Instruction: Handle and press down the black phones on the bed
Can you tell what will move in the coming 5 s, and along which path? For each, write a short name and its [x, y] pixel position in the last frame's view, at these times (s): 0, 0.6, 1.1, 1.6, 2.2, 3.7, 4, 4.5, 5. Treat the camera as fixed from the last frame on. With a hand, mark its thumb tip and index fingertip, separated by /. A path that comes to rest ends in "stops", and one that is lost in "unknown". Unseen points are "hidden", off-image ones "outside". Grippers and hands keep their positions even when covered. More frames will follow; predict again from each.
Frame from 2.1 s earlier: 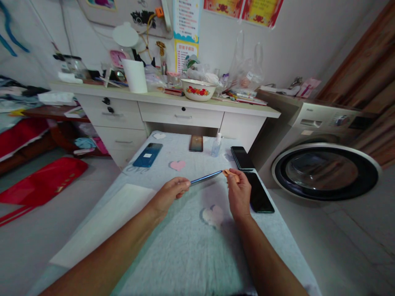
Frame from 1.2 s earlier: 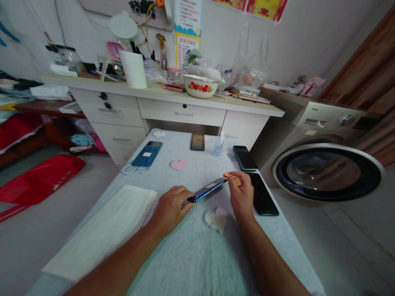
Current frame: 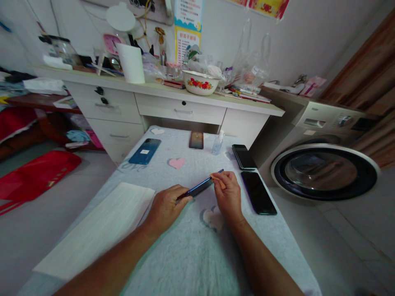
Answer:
right hand: [216, 179]/[211, 175] [210, 185]/[205, 176] [214, 177]/[206, 173] [208, 185]/[201, 176] [208, 184]/[201, 177] [214, 182]/[207, 176] [203, 187]/[195, 181] stops

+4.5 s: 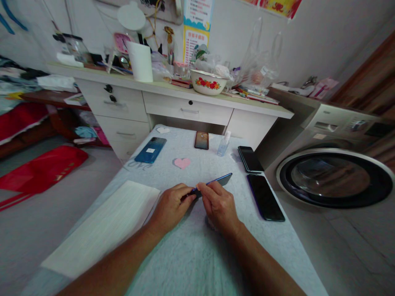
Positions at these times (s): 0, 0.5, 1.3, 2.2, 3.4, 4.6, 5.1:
left hand: [195, 195]/[196, 200] [195, 195]/[197, 201] [194, 195]/[197, 198] [194, 194]/[199, 189] [194, 195]/[196, 193] stops
right hand: [205, 192]/[197, 186] [207, 191]/[199, 185] [220, 186]/[212, 179] [218, 185]/[212, 179] [226, 181]/[219, 175] [229, 178]/[225, 177] [230, 176]/[225, 175]

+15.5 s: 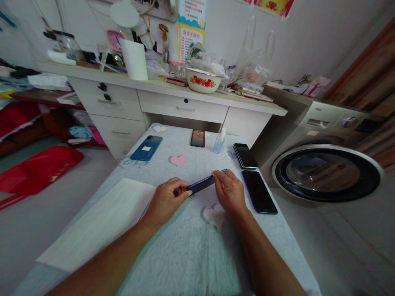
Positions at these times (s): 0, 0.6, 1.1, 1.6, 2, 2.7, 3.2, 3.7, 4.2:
small orange cloth: hidden [223, 169] [226, 183] [226, 185] [225, 185] [225, 187] [227, 185] [226, 186] [225, 188]
right hand: [217, 178]/[211, 173] [226, 171]/[222, 167] [227, 169]/[224, 167] [226, 171]/[221, 171] [225, 171]/[221, 171] [224, 173]/[219, 174] [227, 170]/[223, 169] [225, 171]/[221, 172] [223, 176]/[218, 176]

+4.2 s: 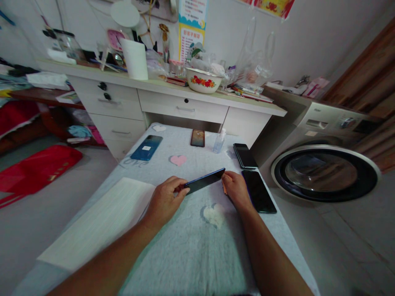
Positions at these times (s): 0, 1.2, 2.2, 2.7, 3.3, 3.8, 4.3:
small orange cloth: [225, 187] [228, 168] [207, 178] [203, 181] [209, 176] hidden hidden
left hand: [188, 189]/[191, 188] [191, 187]/[193, 184] [194, 189]/[196, 186] [193, 189]/[195, 185] [192, 187]/[196, 181] stops
right hand: [223, 175]/[218, 176] [231, 172]/[227, 165] [210, 186]/[206, 175] [206, 190]/[202, 177] [213, 185]/[208, 173] [207, 189]/[201, 178] [207, 189]/[201, 178]

